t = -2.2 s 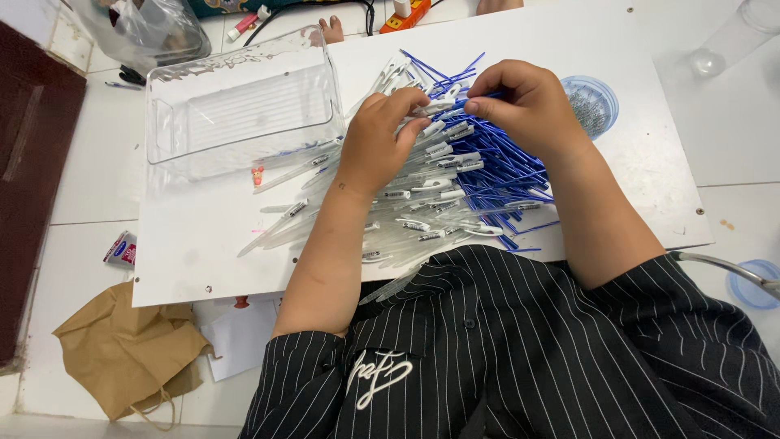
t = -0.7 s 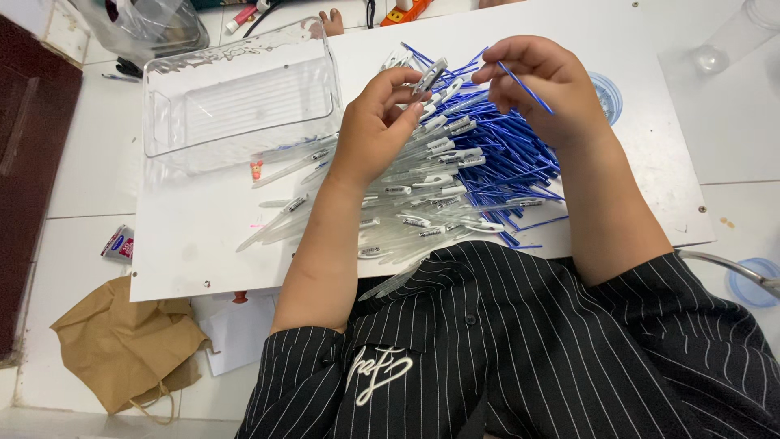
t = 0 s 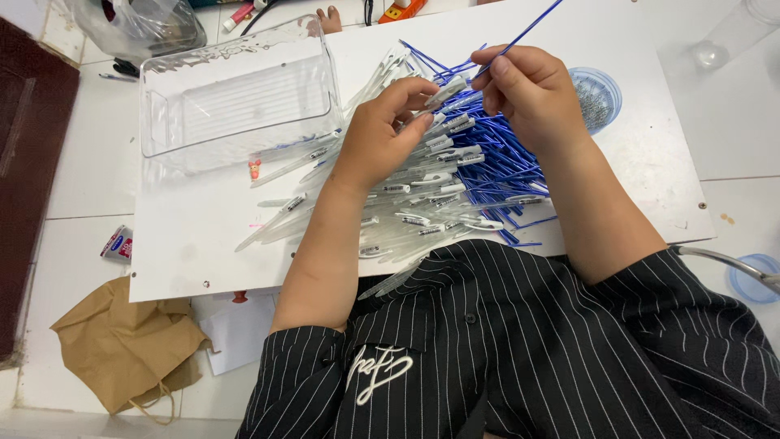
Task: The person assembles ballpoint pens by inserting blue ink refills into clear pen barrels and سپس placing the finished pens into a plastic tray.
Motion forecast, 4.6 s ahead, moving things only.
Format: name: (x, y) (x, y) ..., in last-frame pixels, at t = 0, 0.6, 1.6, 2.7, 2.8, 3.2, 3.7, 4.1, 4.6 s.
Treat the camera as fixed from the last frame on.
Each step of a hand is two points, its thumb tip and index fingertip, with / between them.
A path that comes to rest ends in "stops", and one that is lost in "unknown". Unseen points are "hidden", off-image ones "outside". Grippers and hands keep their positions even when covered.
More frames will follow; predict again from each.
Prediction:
clear pen barrel with white clip: (439, 96) (436, 95) (415, 78) (434, 93) (434, 95) (431, 103) (429, 97) (429, 98) (304, 58)
dark blue pen plunger: hidden hidden hidden (474, 81) (475, 84) (471, 97) (473, 84) (413, 63) (335, 36)
left hand: (430, 119)/(437, 97) (429, 115)/(434, 92) (414, 96)/(415, 74) (425, 107)/(438, 85) (425, 111)/(437, 88) (427, 120)/(428, 74) (422, 113)/(424, 74) (425, 116)/(427, 85) (296, 74)/(298, 50)
right hand: (496, 62)/(475, 56) (473, 86)/(475, 96) (517, 121)/(512, 121) (493, 79)/(485, 76) (487, 84)/(480, 79) (470, 101)/(473, 94) (483, 85)/(478, 79) (477, 83)/(473, 95) (541, 71)/(534, 62)

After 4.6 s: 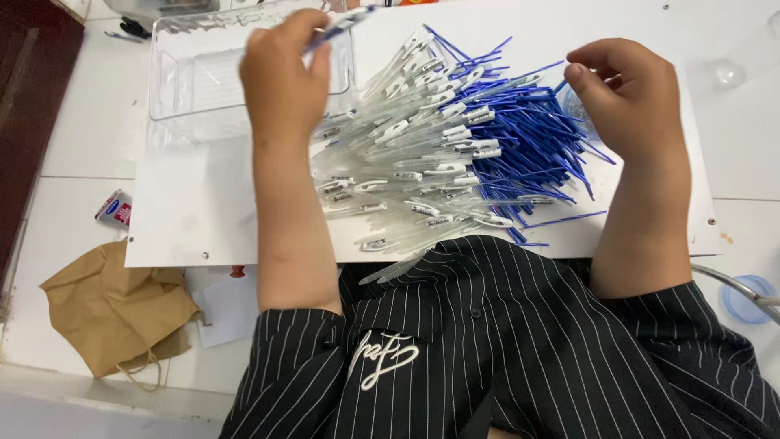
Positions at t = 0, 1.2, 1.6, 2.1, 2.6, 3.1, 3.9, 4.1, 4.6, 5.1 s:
clear pen barrel with white clip: (335, 29) (306, 95) stops
clear pen barrel with white clip: hidden hidden (480, 122) (492, 153) (466, 126) (465, 128) (472, 149) (481, 159) (472, 144) (472, 141)
thin blue ink refill: hidden hidden hidden hidden hidden hidden (589, 137) (516, 156) hidden hidden
dark blue pen plunger: (369, 10) (342, 95) stops
left hand: (322, 46)/(327, 22) (415, 110)/(419, 105) (457, 144)/(475, 133) (472, 167)/(485, 154) (457, 154)/(467, 140) (449, 150)/(457, 135) (456, 164)/(471, 150) (464, 173)/(478, 160) (456, 162)/(469, 148) (453, 159)/(467, 145)
right hand: (574, 69)/(568, 59) (601, 105)/(598, 104) (603, 89)/(596, 87) (536, 157)/(551, 141) (558, 116)/(560, 114) (552, 144)/(553, 133) (660, 118)/(660, 136) (544, 184)/(543, 150) (560, 157)/(556, 143) (559, 152)/(555, 142)

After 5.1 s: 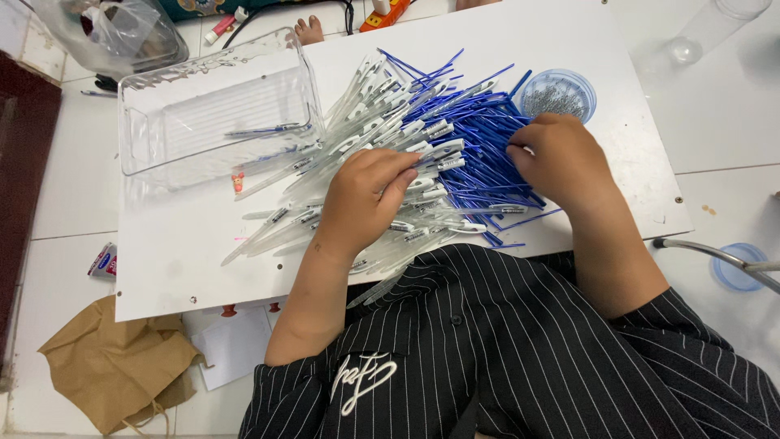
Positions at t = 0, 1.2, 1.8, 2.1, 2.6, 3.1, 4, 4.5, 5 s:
clear pen barrel with white clip: (427, 154) (427, 169) (434, 174) (436, 173) (445, 168) (448, 169) (262, 113) (256, 90) (256, 90)
dark blue pen plunger: hidden (496, 154) (491, 164) (492, 164) (498, 158) (502, 157) (289, 81) (290, 69) (290, 69)
left hand: (412, 173)/(422, 158) (413, 182)/(424, 170) (417, 185)/(430, 173) (421, 186)/(433, 173) (426, 183)/(438, 168) (430, 184)/(442, 169) (259, 119)/(260, 102) (357, 152)/(347, 162) (353, 150)/(355, 149)
right hand: (517, 150)/(514, 142) (519, 159)/(518, 152) (510, 165)/(507, 160) (511, 166)/(505, 158) (507, 159)/(508, 163) (506, 160)/(506, 157) (543, 126)/(538, 120) (590, 102)/(587, 101) (550, 111)/(542, 93)

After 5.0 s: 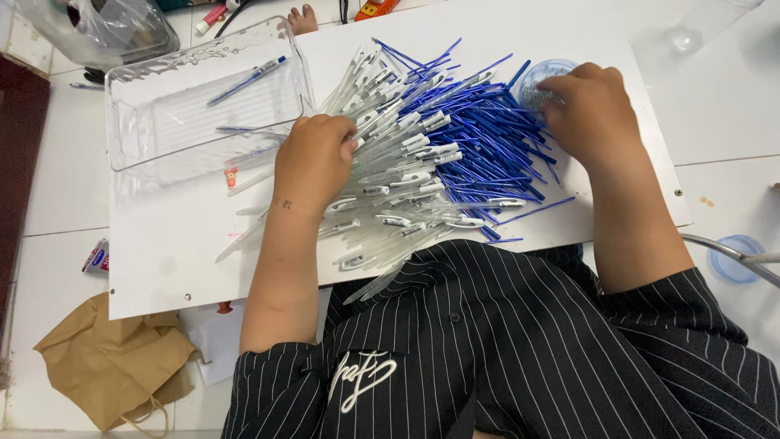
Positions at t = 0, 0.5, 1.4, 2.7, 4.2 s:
clear pen barrel with white clip: hidden hidden (431, 155) (365, 129) (413, 153)
thin blue ink refill: hidden hidden hidden (541, 148) (419, 154)
left hand: (348, 142)/(351, 141) (325, 129)/(333, 108) (394, 168)/(411, 155) (358, 147)/(356, 139) (379, 161)/(387, 155)
right hand: (549, 102)/(541, 83) (557, 84)/(551, 77) (502, 138)/(491, 129) (561, 142)/(556, 136) (509, 161)/(503, 131)

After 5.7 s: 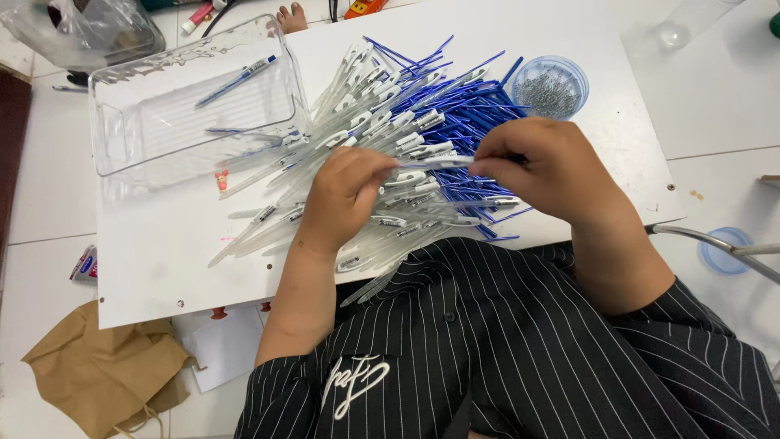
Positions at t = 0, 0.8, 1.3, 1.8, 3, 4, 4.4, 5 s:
clear pen barrel with white clip: (417, 165) (422, 155) (426, 161) (437, 165) (448, 176) (227, 94) stops
thin blue ink refill: (417, 167) (418, 158) (423, 163) (434, 168) (444, 177) (224, 95) stops
dark blue pen plunger: hidden (482, 149) (487, 151) hidden hidden (264, 74) stops
left hand: (387, 168)/(400, 163) (389, 165)/(397, 159) (396, 172)/(401, 169) (399, 180)/(408, 179) (407, 198)/(414, 194) (321, 168)/(320, 155) (317, 171)/(321, 166) (317, 161)/(322, 156)
right hand: (479, 163)/(478, 153) (489, 145)/(487, 142) (487, 147)/(487, 148) (498, 136)/(491, 170) (522, 140)/(497, 181) (578, 105)/(581, 111) (579, 80)/(585, 85) (559, 92)/(557, 89)

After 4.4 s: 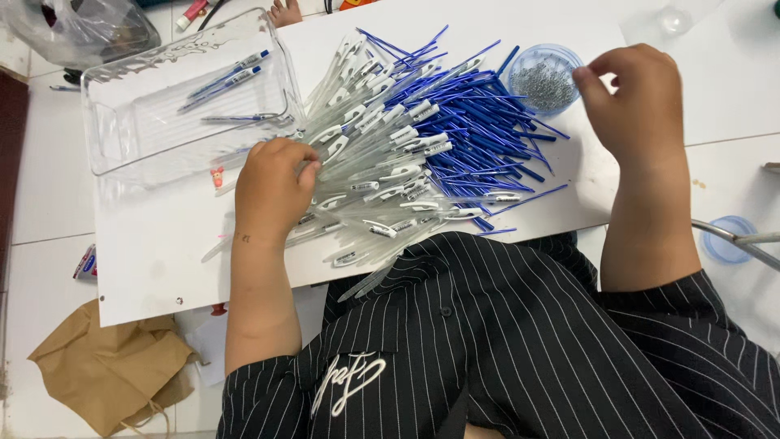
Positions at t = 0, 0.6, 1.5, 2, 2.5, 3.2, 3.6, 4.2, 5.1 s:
clear pen barrel with white clip: (324, 156) (323, 145) (367, 150) (415, 178) (381, 153) (397, 153) (415, 170) (426, 187) (420, 177)
thin blue ink refill: hidden hidden hidden hidden hidden hidden (525, 126) (424, 189) hidden
left hand: (312, 167)/(317, 162) (312, 158)/(316, 152) (350, 169)/(364, 147) (393, 191)/(418, 167) (366, 166)/(386, 151) (388, 176)/(403, 150) (401, 189)/(419, 164) (413, 201)/(434, 180) (407, 193)/(425, 167)
right hand: (577, 68)/(584, 74) (558, 81)/(556, 79) (576, 60)/(574, 58) (478, 149)/(475, 145) (495, 137)/(488, 120) (524, 114)/(530, 126) (604, 82)/(608, 107) (497, 182)/(476, 153) (501, 165)/(491, 159)

